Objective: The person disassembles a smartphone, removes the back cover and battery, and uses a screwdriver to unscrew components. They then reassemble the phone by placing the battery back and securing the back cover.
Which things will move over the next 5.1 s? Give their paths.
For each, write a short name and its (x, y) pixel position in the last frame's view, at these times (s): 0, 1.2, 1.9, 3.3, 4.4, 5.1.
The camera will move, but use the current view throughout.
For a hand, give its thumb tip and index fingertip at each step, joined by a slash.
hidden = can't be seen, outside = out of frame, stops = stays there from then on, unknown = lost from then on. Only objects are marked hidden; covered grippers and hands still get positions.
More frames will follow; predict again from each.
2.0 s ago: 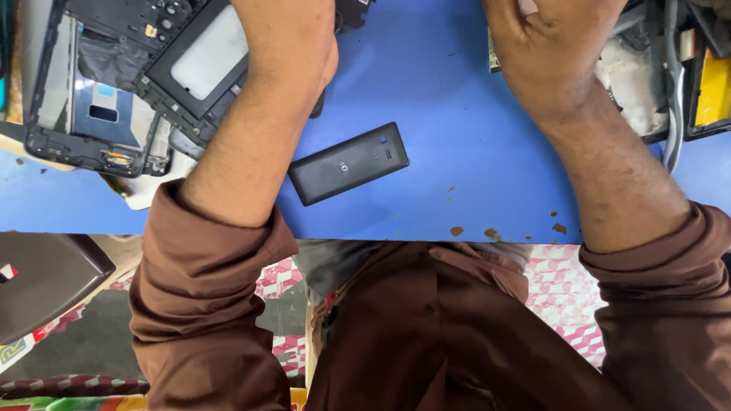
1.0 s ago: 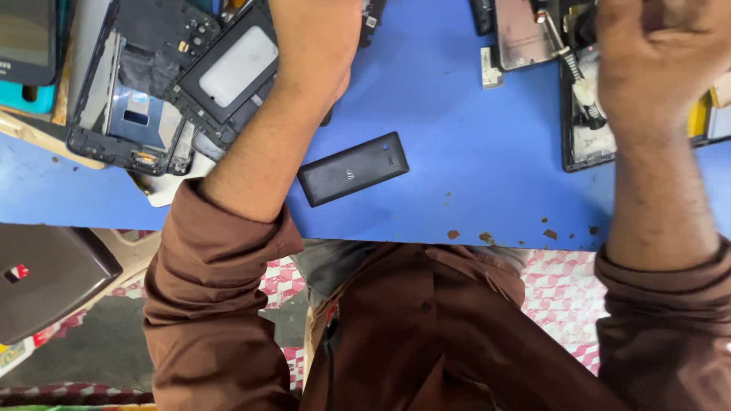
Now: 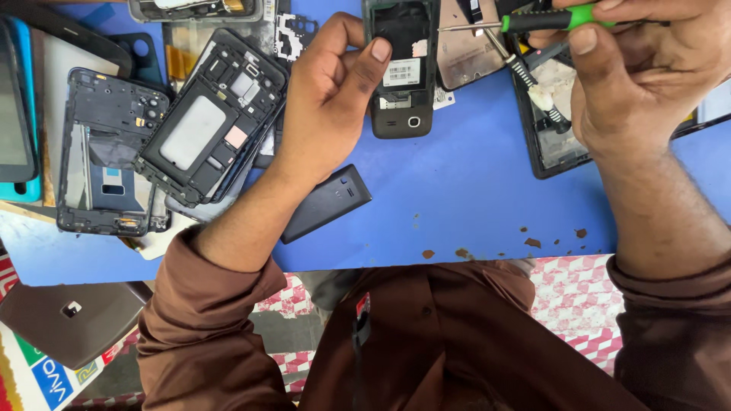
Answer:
small black phone with open back: (402, 65) (410, 64) (403, 61) (317, 60) (390, 61) (401, 77)
green and black screwdriver: (551, 19) outside (571, 2) (510, 76) (521, 61) (516, 61)
left hand: (383, 46)/(377, 65) (395, 54)/(389, 62) (389, 53)/(385, 58) (332, 49)/(356, 34) (387, 48)/(383, 27) (396, 61)/(390, 42)
right hand: (578, 25)/(615, 11) (584, 14)/outside (586, 13)/outside (515, 69)/(510, 52) (495, 77)/outside (499, 75)/outside

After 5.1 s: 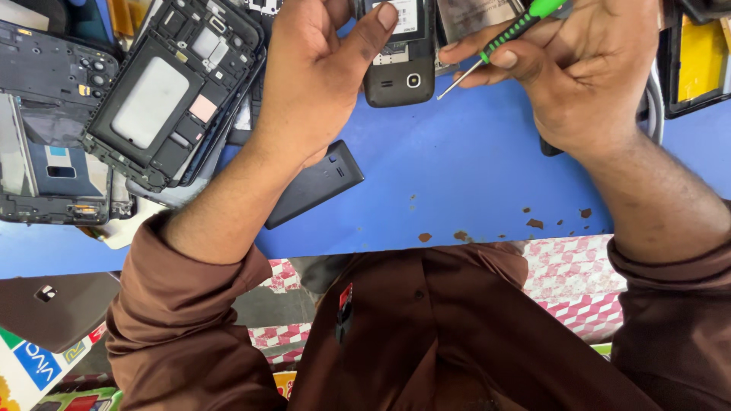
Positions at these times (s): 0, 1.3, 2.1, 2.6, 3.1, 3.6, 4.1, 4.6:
green and black screwdriver: (528, 18) (527, 17) (545, 24) (539, 27) (535, 28) (535, 54) (529, 88) (501, 115)
left hand: (391, 16)/outside (391, 11)/(384, 27) (397, 12)/outside (399, 12)/outside (398, 15)/outside (399, 12)/outside (396, 13)/outside (410, 25)/(408, 8)
right hand: (509, 35)/outside (515, 26)/outside (514, 31)/outside (506, 31)/outside (498, 37)/outside (469, 73)/(537, 20) (451, 98)/(474, 86) (448, 116)/(443, 120)

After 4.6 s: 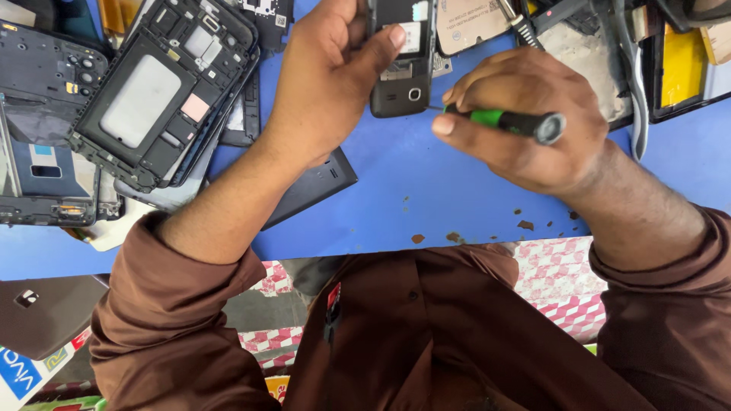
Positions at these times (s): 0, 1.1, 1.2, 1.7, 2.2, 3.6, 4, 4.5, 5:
small black phone with open back: (401, 49) (375, 65) stops
green and black screwdriver: (493, 118) (449, 129) (439, 127) (435, 120) (428, 122) (437, 125) (438, 120) (427, 118) hidden
left hand: (403, 29)/(402, 12) (379, 74)/outside (379, 74)/outside (394, 119)/outside (391, 117)/outside (385, 110)/outside (386, 109)/outside (387, 114)/outside (387, 110)/outside
right hand: (441, 119)/(437, 122) (419, 134)/(442, 135) (417, 131)/(440, 134) (445, 114)/(451, 119) (412, 136)/(435, 120) (421, 138)/(433, 141) (423, 133)/(434, 136) (407, 135)/(433, 111) (441, 110)/(429, 121)

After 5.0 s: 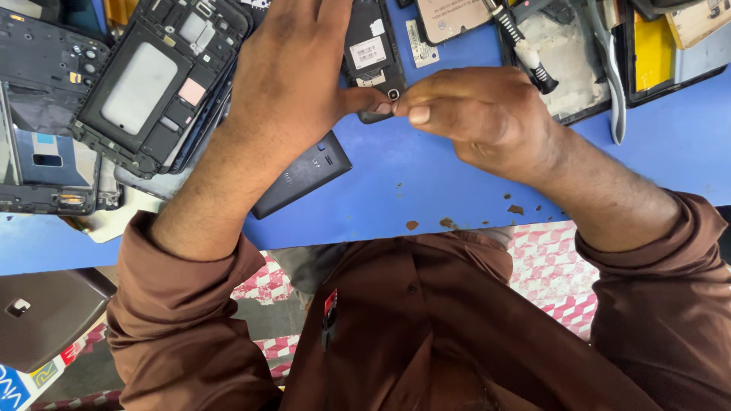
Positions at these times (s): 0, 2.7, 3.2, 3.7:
small black phone with open back: (369, 55) (392, 89) stops
right hand: (429, 99)/(417, 102) (210, 203)/(181, 186) (230, 167)/(201, 143) outside

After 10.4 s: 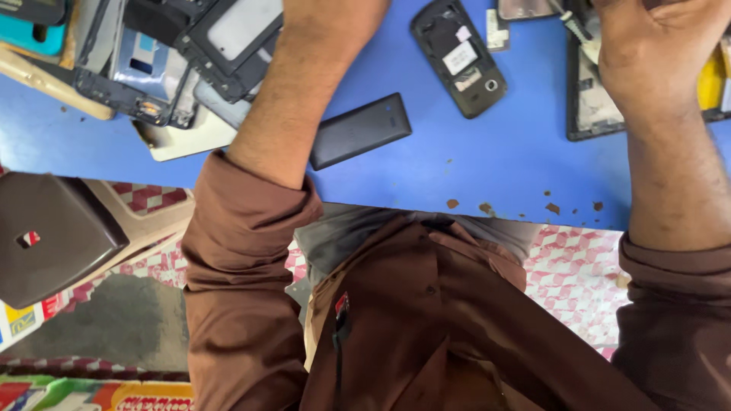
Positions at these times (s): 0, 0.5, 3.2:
right hand: outside/(616, 8) (577, 17)/(582, 28) (663, 4)/outside

